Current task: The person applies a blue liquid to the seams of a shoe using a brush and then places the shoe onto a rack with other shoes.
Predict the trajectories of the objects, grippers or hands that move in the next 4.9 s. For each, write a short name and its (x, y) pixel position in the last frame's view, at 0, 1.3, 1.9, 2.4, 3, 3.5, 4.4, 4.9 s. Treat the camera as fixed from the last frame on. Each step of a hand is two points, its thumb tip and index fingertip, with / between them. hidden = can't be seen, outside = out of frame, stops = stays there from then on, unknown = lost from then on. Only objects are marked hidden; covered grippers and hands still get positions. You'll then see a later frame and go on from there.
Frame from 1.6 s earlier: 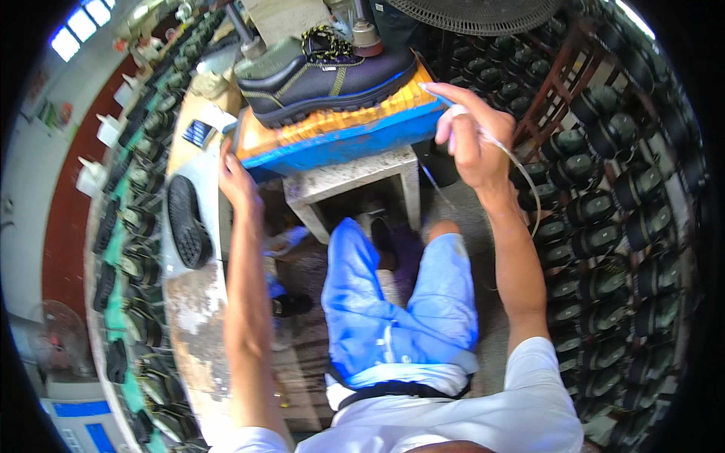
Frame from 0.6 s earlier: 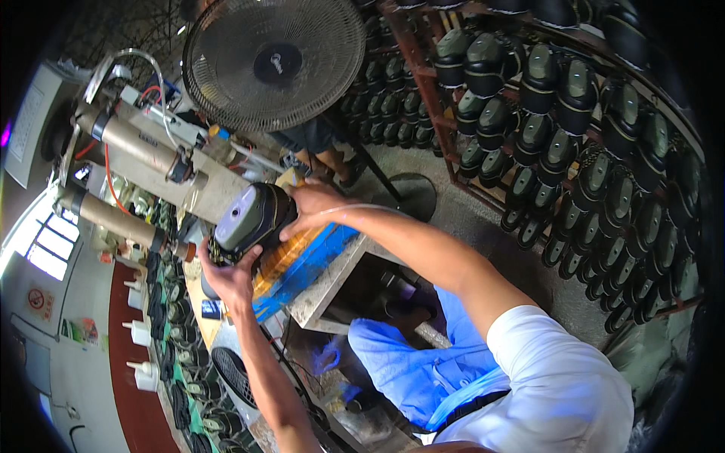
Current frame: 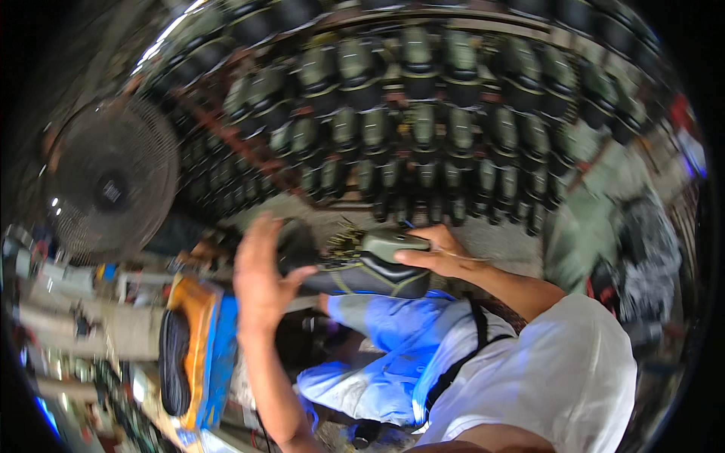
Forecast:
black safety shoe on green last: (357, 263) (589, 157) (589, 157) (589, 157) hidden hidden hidden hidden
black safety shoe on green last: (629, 110) (629, 110) (629, 176) (581, 237) (319, 359) (153, 385) (164, 346) (165, 357)
black rubber sole: (174, 362) (174, 362) (174, 362) (174, 362) (174, 362) (176, 353) (188, 350) (188, 361)
left hand: (300, 270)/(272, 229) (232, 268)/(223, 260) (233, 261)/(220, 253) (357, 281)/(351, 260) (278, 373)/(242, 350) (188, 424)/(154, 426) (189, 383)/(163, 386) (179, 407)/(155, 390)
right hand: (403, 263)/(402, 246) (628, 150)/(634, 151) (629, 197)/(637, 201) (592, 262)/(589, 269) (372, 354)/(310, 317) (187, 329)/(165, 304) (194, 323)/(170, 302) (194, 320)/(171, 301)

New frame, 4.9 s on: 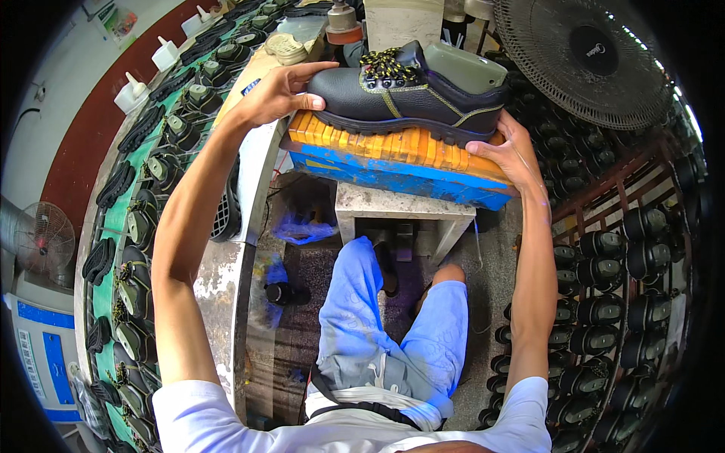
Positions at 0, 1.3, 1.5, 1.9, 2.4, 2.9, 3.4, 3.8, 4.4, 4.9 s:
black safety shoe on green last: (406, 93) (406, 96) (405, 94) (383, 146) (462, 134) (439, 148) (375, 143) (391, 122) (427, 136) (417, 114)
blue-tipped applicator pen with tube: hidden hidden hidden (544, 210) (454, 199) (468, 208) (370, 158) (421, 131) (448, 180) (392, 143)
orange and blue turntable block: (397, 161) (397, 161) (397, 161) (405, 184) (428, 181) (427, 198) (379, 177) (399, 159) (427, 197) (403, 169)
black rubber sole: (402, 127) (398, 129) (398, 127) (382, 172) (443, 169) (423, 188) (381, 146) (388, 126) (424, 173) (422, 132)
left hand: (325, 107)/(337, 66) (318, 101)/(324, 71) (320, 100)/(326, 70) (354, 178)/(338, 141) (500, 260)/(518, 235) (470, 268)/(481, 248) (301, 188)/(301, 172) (340, 158)/(291, 127) (396, 217)/(393, 199) (295, 166)/(302, 149)
right hand: (465, 146)/(476, 107) (470, 130)/(475, 107) (477, 127)/(479, 100) (542, 228)/(538, 198) (474, 231)/(458, 206) (488, 236)/(475, 218) (397, 177)/(379, 165) (441, 155)/(426, 140) (464, 210)/(449, 188) (408, 165)/(397, 150)

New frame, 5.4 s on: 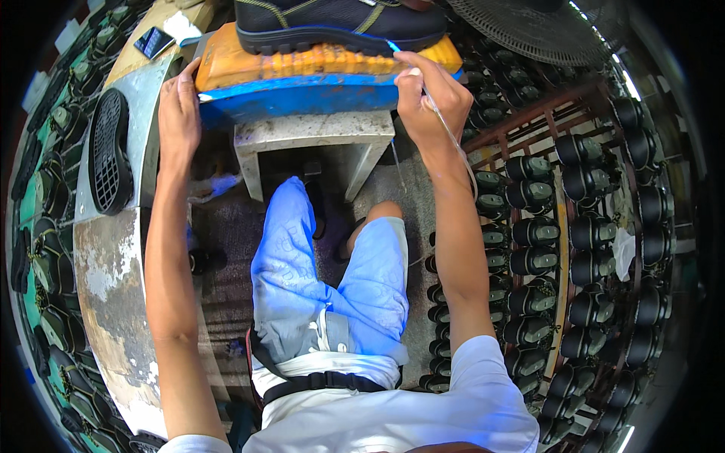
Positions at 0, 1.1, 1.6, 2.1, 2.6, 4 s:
black safety shoe on green last: (338, 18) (320, 8) outside (542, 383) outside (557, 450)
black safety shoe on green last: hidden (572, 414) (572, 414) (572, 414) (572, 414) (581, 394)
blue-tipped applicator pen with tube: (395, 50) (410, 37) (496, 273) (495, 438) hidden hidden
black rubber sole: (338, 42) (310, 38) (386, 37) (418, 64) stops
left hand: (189, 73)/(198, 64) (284, 18)/outside (387, 29)/outside (516, 384)/(533, 401) (553, 422)/(583, 404) (557, 398)/(583, 379)
right hand: (414, 73)/(403, 55) (329, 63)/(383, 36) (367, 58)/(410, 21) (475, 416)/(499, 425) outside (545, 387)/(554, 398)

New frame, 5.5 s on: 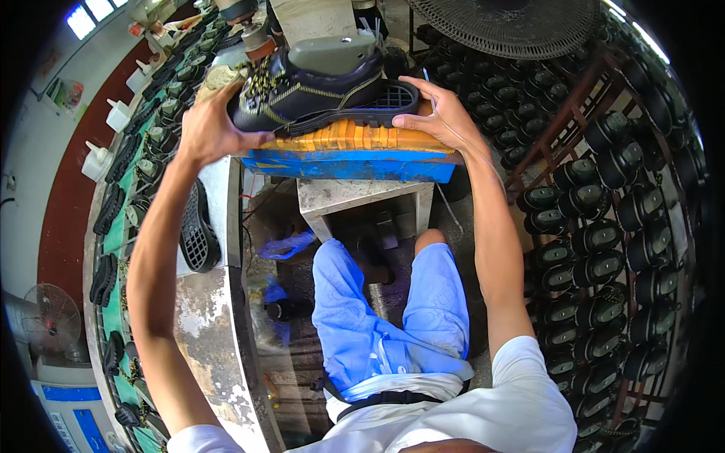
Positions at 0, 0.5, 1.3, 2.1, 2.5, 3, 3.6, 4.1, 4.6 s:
black safety shoe on green last: (312, 82) (331, 82) (314, 89) (330, 86) (323, 91) (329, 93) (297, 161) (390, 116) (386, 121)
blue-tipped applicator pen with tube: (428, 82) hidden hidden hidden hidden hidden (492, 143) (395, 174) (414, 164)
orange and blue turntable block: (351, 153) (351, 153) (351, 153) (351, 153) (351, 153) (351, 153) (349, 169) (384, 164) (388, 171)
black rubber sole: (351, 113) (346, 117) (322, 123) (333, 120) (325, 121) (331, 122) (309, 179) (388, 139) (386, 146)
left hand: (267, 136)/(239, 80) (287, 127)/(270, 76) (257, 130)/(261, 87) (296, 109)/(281, 77) (259, 122)/(257, 89) (253, 120)/(251, 91) (285, 168)/(259, 141) (468, 213)/(470, 180) (455, 220)/(458, 194)
right hand: (393, 125)/(401, 80) (396, 118)/(397, 80) (399, 116)/(399, 81) (396, 117)/(398, 80) (397, 114)/(400, 76) (398, 105)/(399, 80) (491, 158)/(482, 127) (425, 201)/(401, 181) (444, 182)/(421, 167)

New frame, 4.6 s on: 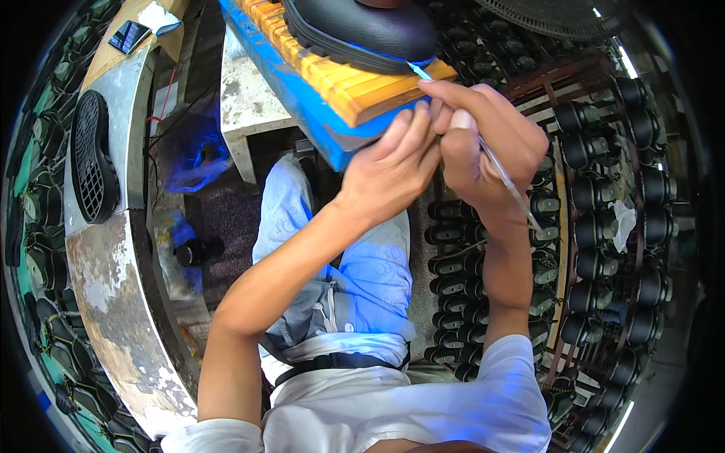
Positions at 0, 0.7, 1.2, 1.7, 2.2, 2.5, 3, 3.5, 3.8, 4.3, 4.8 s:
black safety shoe on green last: (362, 28) (274, 13) (316, 1) (293, 25) outside outside outside outside outside outside (565, 356)
blue-tipped applicator pen with tube: (424, 76) (287, 19) (400, 33) (324, 47) (308, 6) (368, 12) (451, 43) (401, 42) (416, 11) (460, 13) (479, 398)
orange and blue turntable block: (334, 91) (295, 59) (302, 57) (298, 90) (305, 57) (307, 57) (297, 59) (287, 63) (306, 55) stops
black rubber sole: (351, 58) (275, 25) (310, 14) (293, 53) (319, 17) (329, 13) (356, 19) (356, 19) (309, 13) (358, 4) outside
left hand: (425, 156)/(436, 128) (191, 71)/(151, 60) (204, 46)/(163, 20) (239, 134)/(241, 124) (170, 73)/(174, 61) (161, 68)/(169, 51) (164, 35)/(172, 24) (252, 139)/(239, 109) outside outside (517, 335)/(538, 353)
right hand: (457, 108)/(432, 82) (313, 41)/(290, 24) (411, 66)/(402, 43) (366, 72)/(335, 51) (332, 24)/(313, 9) (384, 39)/(371, 20) (471, 69)/(456, 48) (363, 70)/(368, 45) (327, 39)/(386, 9) (377, 33)/(444, 1) (473, 379)/(480, 380)

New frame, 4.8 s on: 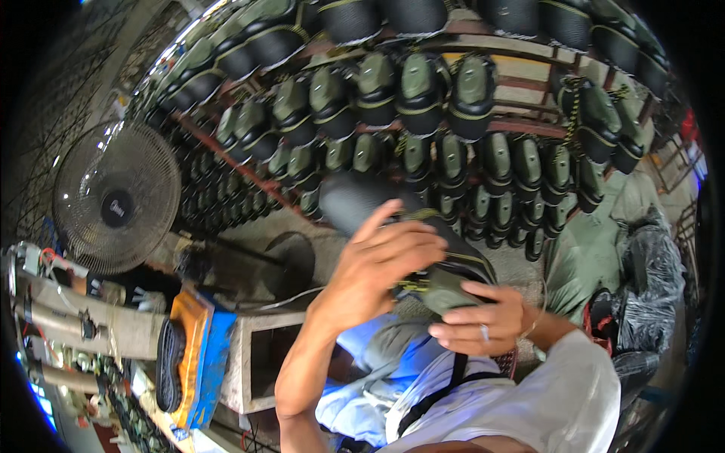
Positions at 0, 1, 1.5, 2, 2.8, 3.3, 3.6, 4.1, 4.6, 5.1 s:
black safety shoe on green last: (410, 243) (551, 97) (551, 97) hidden hidden hidden hidden hidden hidden hidden
black safety shoe on green last: (419, 93) (419, 93) (454, 147) (325, 361) (159, 350) (167, 348) (170, 341) (172, 343) (171, 329) (169, 346)
blue-tipped applicator pen with tube: (485, 333) (557, 157) (423, 248) (303, 313) (170, 294) hidden hidden hidden hidden hidden
black rubber sole: (170, 365) (170, 365) (170, 365) (170, 365) (183, 351) (184, 354) (187, 358) (188, 362) (188, 355) (185, 361)
left hand: (401, 283)/(435, 253) (499, 102)/(465, 67) (472, 218)/(441, 171) (253, 373)/(247, 349) (175, 395)/(145, 386) (178, 395)/(151, 386) (179, 390)/(149, 377) (172, 404)/(151, 386) (182, 380)/(155, 375) (167, 402)/(154, 392)
right hand: (449, 338)/(444, 338) (528, 164)/(520, 151) (479, 162)/(441, 159) (304, 350)/(303, 343) (189, 329)/(172, 307) (186, 331)/(170, 309) (187, 325)/(171, 303) (187, 324)/(172, 301) (188, 321)/(174, 301) (186, 327)/(169, 306)

